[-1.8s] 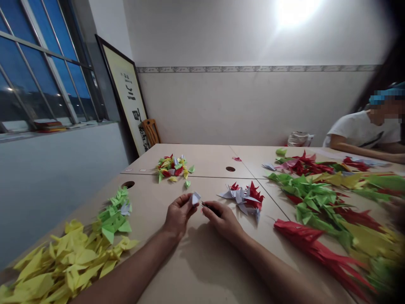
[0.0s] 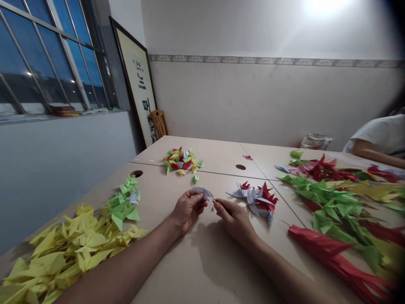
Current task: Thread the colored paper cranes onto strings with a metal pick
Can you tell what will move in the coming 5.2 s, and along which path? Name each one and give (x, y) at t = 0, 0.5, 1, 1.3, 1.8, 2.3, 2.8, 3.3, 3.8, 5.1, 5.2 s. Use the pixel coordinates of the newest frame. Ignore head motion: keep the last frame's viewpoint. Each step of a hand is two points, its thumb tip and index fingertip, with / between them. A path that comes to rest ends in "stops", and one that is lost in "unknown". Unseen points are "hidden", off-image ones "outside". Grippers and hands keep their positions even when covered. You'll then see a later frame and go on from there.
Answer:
dark metal pick: (221, 205) (222, 206) (233, 201) (248, 195) (237, 203) (236, 204) (225, 204) (220, 206) (219, 208) (245, 192) (260, 189)
pale lavender paper crane: (203, 193) (206, 196) (223, 197) (239, 194) hidden hidden hidden hidden hidden hidden hidden
pale lavender paper crane: (135, 198) (135, 198) (135, 198) (135, 198) (135, 198) (135, 198) (206, 197) (203, 197) (201, 196) (234, 192) (247, 194)
left hand: (205, 195)/(203, 193) (207, 196)/(203, 195) (216, 207)/(211, 203) (219, 222)/(222, 220) (157, 198)/(159, 197) (130, 197)/(135, 196) (205, 193)/(201, 193) (203, 193)/(199, 193) (201, 194)/(197, 190) (209, 206)/(209, 197) (209, 207)/(211, 201)
right hand: (216, 203)/(212, 208) (216, 204)/(211, 204) (226, 197)/(224, 199) (240, 192)/(243, 186) (230, 202)/(227, 199) (229, 202)/(226, 199) (219, 205)/(215, 196) (215, 206)/(208, 203) (215, 207)/(209, 204) (240, 190)/(237, 188) (252, 184)/(252, 182)

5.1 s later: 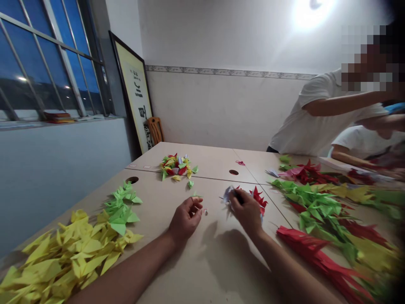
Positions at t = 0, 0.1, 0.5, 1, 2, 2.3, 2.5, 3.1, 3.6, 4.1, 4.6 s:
dark metal pick: (238, 196) (251, 193) (227, 205) (228, 204) (213, 212) (214, 213) (216, 212) (212, 219) (214, 213) stops
pale lavender paper crane: (228, 197) (240, 198) hidden hidden hidden hidden hidden hidden hidden hidden hidden
green paper crane: hidden hidden hidden hidden (199, 203) (199, 204) (199, 204) (201, 209) (189, 199) (192, 197) (192, 197)
left hand: (204, 210)/(204, 201) (204, 211)/(205, 205) (203, 212)/(208, 210) (135, 198)/(138, 194) (201, 204)/(199, 200) (201, 206)/(200, 202) (200, 206)/(199, 201) (199, 213)/(202, 201) (186, 198)/(183, 189) (189, 200)/(191, 187) (184, 182)/(187, 178)
right hand: (232, 194)/(230, 192) (244, 188)/(244, 186) (226, 205)/(223, 196) (225, 205)/(222, 198) (209, 211)/(202, 207) (209, 212)/(202, 207) (210, 210)/(204, 207) (206, 216)/(202, 215) (210, 212)/(205, 210) stops

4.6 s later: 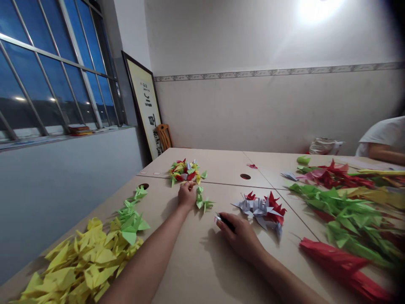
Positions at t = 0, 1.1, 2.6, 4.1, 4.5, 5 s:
dark metal pick: (226, 222) (230, 218) (229, 222) (231, 214) (230, 218) (220, 223)
green paper crane: hidden (191, 178) (214, 215) (218, 218) (218, 216) (208, 211)
left hand: (193, 188)/(196, 184) (194, 180)/(196, 177) (214, 215)/(208, 206) (219, 222)/(221, 217) (219, 220)/(219, 216) (211, 213)/(206, 210)
right hand: (221, 222)/(215, 219) (221, 218)/(219, 210) (219, 222)/(220, 208) (222, 214)/(222, 217) (219, 220)/(217, 222) (213, 224)/(210, 224)

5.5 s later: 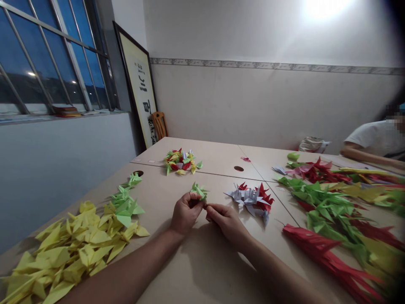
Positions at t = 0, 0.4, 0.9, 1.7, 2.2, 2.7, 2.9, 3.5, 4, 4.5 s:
dark metal pick: (213, 209) (211, 207) (219, 203) (219, 200) (218, 203) (223, 201) (221, 199) (220, 200) (219, 201) (217, 202)
green paper crane: (202, 197) (203, 197) (203, 201) (207, 201) (208, 205) (211, 200) (205, 193) (191, 191) (193, 191) hidden
left hand: (206, 201)/(202, 199) (205, 202)/(202, 199) (204, 203)/(204, 198) (211, 208)/(210, 206) (210, 213)/(207, 192) (212, 205)/(207, 195) (207, 200)/(201, 192) (195, 194)/(186, 186) (197, 199)/(193, 191) (197, 203)/(198, 197)
right hand: (207, 207)/(207, 218) (207, 206)/(210, 220) (209, 205)/(209, 202) (213, 201)/(213, 208) (210, 205)/(213, 213) (214, 200)/(216, 208) (214, 200)/(214, 206) (213, 201)/(213, 207) (212, 202)/(211, 209) (210, 205)/(211, 211)

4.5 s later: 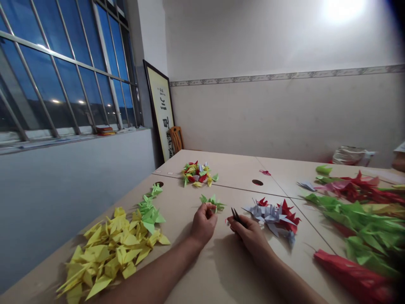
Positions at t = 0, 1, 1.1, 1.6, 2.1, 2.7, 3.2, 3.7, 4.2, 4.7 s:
dark metal pick: (236, 216) (235, 215) (235, 215) (235, 213) (233, 221) (230, 220) (228, 220) (229, 217) (233, 215) (233, 215)
green paper crane: (147, 199) (158, 191) (160, 189) (185, 185) (222, 214) (221, 214) (217, 208) (213, 203) (211, 199) (207, 197)
left hand: (216, 216)/(216, 209) (160, 196)/(159, 195) (158, 196)/(158, 195) (181, 191)/(184, 191) (214, 217)/(221, 211) (219, 219)/(222, 210) (220, 213)/(214, 208) unknown
right hand: (229, 219)/(230, 225) (229, 218)/(229, 224) (229, 217)/(229, 223) (233, 212)/(229, 222) (227, 219)/(220, 220) (228, 218)/(227, 231) (227, 220)/(229, 234) (230, 216)/(227, 227) (232, 214)/(230, 227) (232, 214)/(231, 228)

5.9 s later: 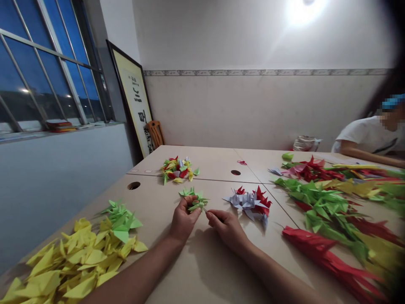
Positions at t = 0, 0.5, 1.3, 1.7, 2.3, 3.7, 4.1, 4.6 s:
dark metal pick: (208, 213) (209, 214) (221, 211) (212, 213) (209, 216) (209, 212) (212, 210) (211, 215)
green paper crane: (198, 204) (198, 206) (205, 207) (201, 203) (201, 204) (178, 196) (194, 198) (187, 201)
left hand: (200, 207)/(196, 198) (202, 209)/(198, 199) (204, 214)/(202, 195) (202, 209)/(200, 203) (202, 210)/(201, 203) (179, 193)/(178, 189) (188, 188)/(183, 183) (143, 208)/(146, 199)
right hand: (209, 214)/(206, 224) (208, 214)/(208, 226) (213, 210)/(211, 213) (206, 215)/(203, 215) (203, 217)/(203, 227) (206, 212)/(206, 222) (208, 212)/(208, 222) (207, 215)/(209, 226)

